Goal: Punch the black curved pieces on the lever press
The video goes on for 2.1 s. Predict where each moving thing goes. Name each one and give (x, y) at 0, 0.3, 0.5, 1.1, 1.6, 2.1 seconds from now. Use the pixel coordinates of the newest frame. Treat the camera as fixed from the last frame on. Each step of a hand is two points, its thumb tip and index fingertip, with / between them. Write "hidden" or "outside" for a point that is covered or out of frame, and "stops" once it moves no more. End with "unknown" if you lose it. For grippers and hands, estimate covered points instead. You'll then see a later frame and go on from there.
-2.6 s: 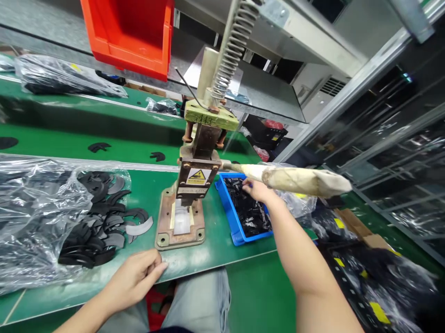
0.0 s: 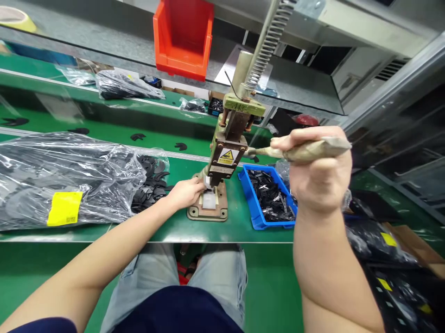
tape-wrapped press lever: (302, 151) (275, 179) (258, 191) stops
black curved piece: hidden hidden hidden (178, 195) (184, 198) (187, 193)
left hand: (201, 190)/(205, 190) (203, 191)/(207, 192) (202, 191)/(206, 191) (172, 202)/(172, 194) (176, 200)/(181, 194) (186, 196)/(184, 195)
right hand: (329, 160)/(310, 133) (271, 194)/(275, 203) (250, 218)/(256, 227) stops

